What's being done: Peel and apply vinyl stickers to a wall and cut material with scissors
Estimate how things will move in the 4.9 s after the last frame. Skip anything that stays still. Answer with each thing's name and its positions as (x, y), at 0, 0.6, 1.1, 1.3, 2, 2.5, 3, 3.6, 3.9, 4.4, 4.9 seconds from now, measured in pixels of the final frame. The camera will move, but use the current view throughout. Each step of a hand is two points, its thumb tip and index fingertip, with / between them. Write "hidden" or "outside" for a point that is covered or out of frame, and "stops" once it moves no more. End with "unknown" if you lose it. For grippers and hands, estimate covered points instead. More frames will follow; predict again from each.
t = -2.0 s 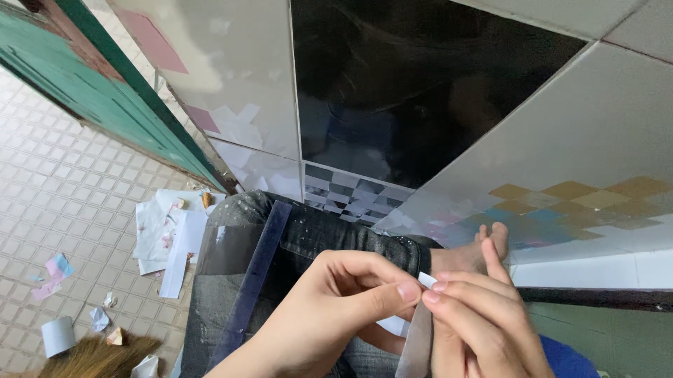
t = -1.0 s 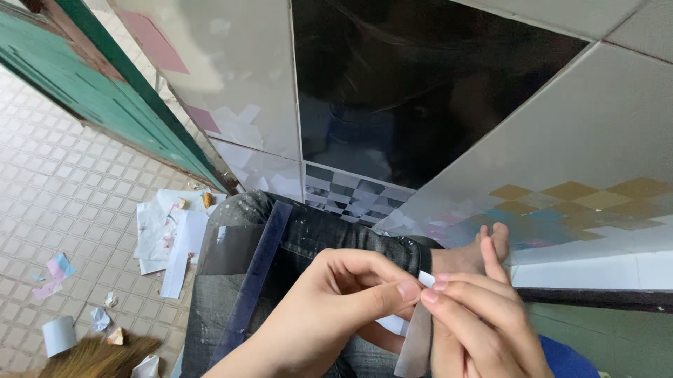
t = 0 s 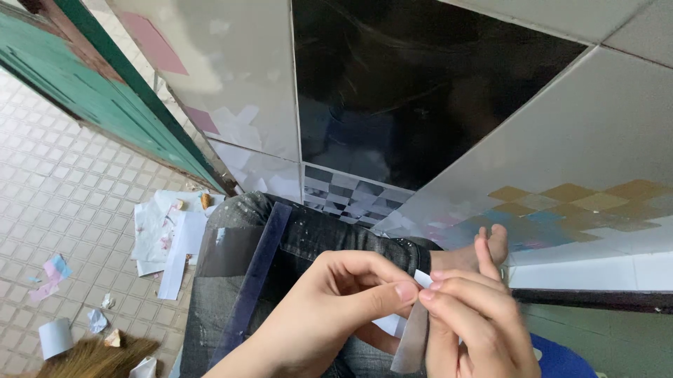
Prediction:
gray square vinyl sticker: (413, 330) (415, 333) (413, 334) (413, 334) (416, 335) (419, 339) (429, 301) (417, 294) (417, 323) (414, 338) (416, 336)
left hand: (414, 287)/(417, 297) (415, 291)/(418, 301) (415, 293)/(415, 302) (418, 294)/(418, 300) (421, 292)/(420, 301) (420, 299)/(421, 305) (420, 308)/(420, 296) (421, 292)/(419, 282) (419, 298)/(423, 298) (419, 291)/(414, 299) (412, 297)/(409, 301)
right hand: (426, 292)/(425, 291) (433, 293)/(428, 294) (431, 298)/(425, 294) (434, 299)/(428, 290) (441, 305)/(434, 296) (442, 304)/(446, 300) (430, 307)/(434, 290) (444, 291)/(429, 291) (445, 291)/(437, 287) (431, 289)/(430, 287) (421, 297)/(428, 295)

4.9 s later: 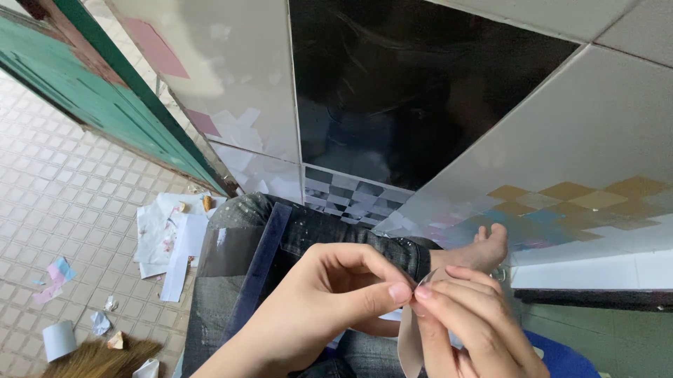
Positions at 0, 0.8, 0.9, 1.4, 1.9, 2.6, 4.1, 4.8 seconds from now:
gray square vinyl sticker: (410, 328) (411, 318) (411, 318) (413, 279) (413, 275) (410, 276) (409, 277) (412, 267)
left hand: (406, 290)/(403, 294) (404, 301)/(404, 300) (403, 302)/(404, 299) (401, 306)/(403, 300) (403, 303)/(402, 295) (404, 302)/(402, 294) (404, 303)/(403, 295) (409, 300)/(407, 287)
right hand: (415, 290)/(421, 287) (408, 298)/(417, 293) (407, 298)/(413, 295) (407, 304)/(411, 297) (411, 304)/(412, 296) (415, 304)/(413, 294) (417, 300)/(410, 294) (422, 296)/(418, 295)

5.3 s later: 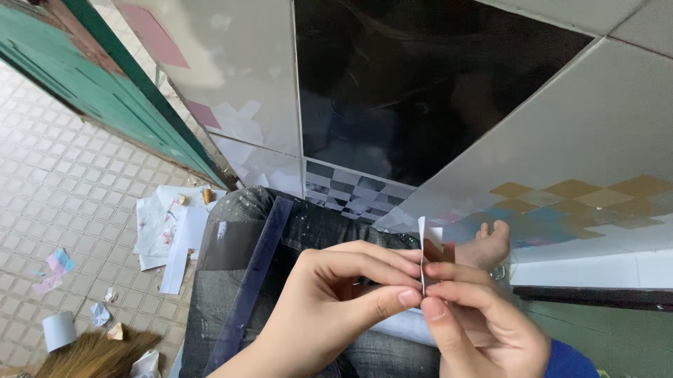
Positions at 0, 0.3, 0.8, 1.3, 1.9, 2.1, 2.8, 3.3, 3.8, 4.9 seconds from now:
gray square vinyl sticker: (429, 257) (430, 255) (433, 254) (435, 254) (429, 250) (427, 248) (433, 245) (431, 252) (441, 252) (452, 260)
white sticker backing paper: hidden hidden (423, 251) (425, 252) (417, 247) (415, 245) (418, 245) (420, 252) (405, 254) (429, 275)
left hand: (414, 298)/(416, 283) (415, 304)/(416, 289) (416, 302)/(419, 290) (418, 302)/(421, 291) (411, 295)/(407, 297) (409, 296)/(405, 296) (412, 297)/(411, 298) (400, 290)/(399, 288) (378, 253)/(375, 268) (419, 294)/(414, 286)
right hand: (429, 295)/(430, 297) (430, 300)/(431, 300) (428, 299)/(431, 298) (431, 300)/(434, 297) (424, 292)/(420, 292) (427, 295)/(421, 291) (428, 297)/(424, 295) (444, 280)/(433, 282) (477, 264)/(472, 256) (456, 264)/(492, 250)

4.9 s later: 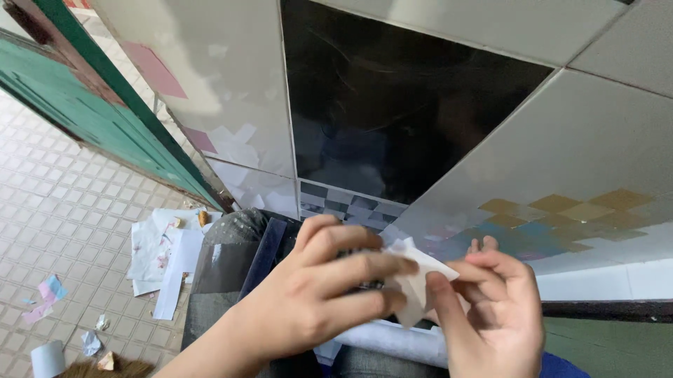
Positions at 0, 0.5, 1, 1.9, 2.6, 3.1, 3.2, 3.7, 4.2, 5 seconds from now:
gray square vinyl sticker: (433, 271) (554, 274) (394, 244) outside outside outside outside outside outside outside
white sticker backing paper: (405, 283) (391, 285) hidden hidden hidden hidden hidden hidden hidden hidden
left hand: (396, 301)/(392, 295) (368, 292)/(373, 303) (403, 252)/(397, 236) outside unknown
right hand: (436, 275)/(469, 261) (560, 271)/(566, 269) (509, 236)/(437, 197) outside outside outside outside outside outside outside

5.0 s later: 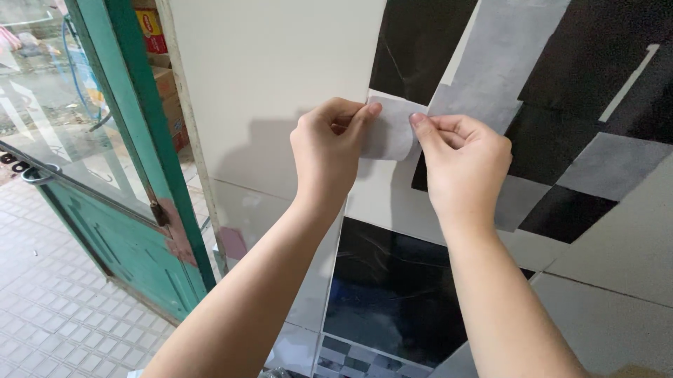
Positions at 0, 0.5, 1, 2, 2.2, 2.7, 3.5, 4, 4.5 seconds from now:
gray square vinyl sticker: (390, 128) (391, 128) (391, 127) (391, 127) (391, 127) (394, 130) (386, 211) (427, 248) (437, 224)
left hand: (374, 104)/(370, 115) (377, 104)/(371, 112) (376, 106)/(370, 112) (374, 103)/(371, 107) (377, 103)/(370, 108) (379, 103)/(371, 110) (366, 189)/(360, 200) (417, 233)/(409, 237) (429, 204)/(422, 208)
right hand: (418, 118)/(422, 122) (421, 119)/(424, 123) (423, 115)/(424, 124) (432, 121)/(425, 134) (431, 118)/(426, 131) (404, 148)/(432, 151) (397, 236)/(402, 236) (446, 252)/(439, 263) (456, 223)/(451, 231)

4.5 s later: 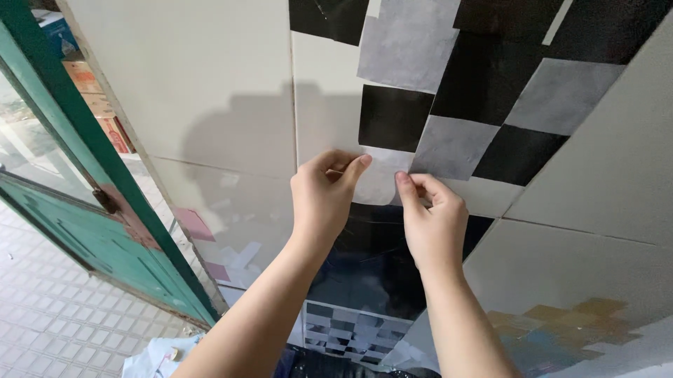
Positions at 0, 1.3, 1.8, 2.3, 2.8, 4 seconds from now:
left hand: (368, 156)/(363, 160) (373, 153)/(370, 155) (376, 150)/(371, 158) (375, 152)/(370, 158) (373, 153)/(367, 170) (369, 187)/(344, 188)
right hand: (400, 173)/(398, 183) (406, 173)/(402, 184) (405, 171)/(401, 182) (413, 180)/(415, 200) (397, 186)/(406, 150) (399, 220)/(399, 185)

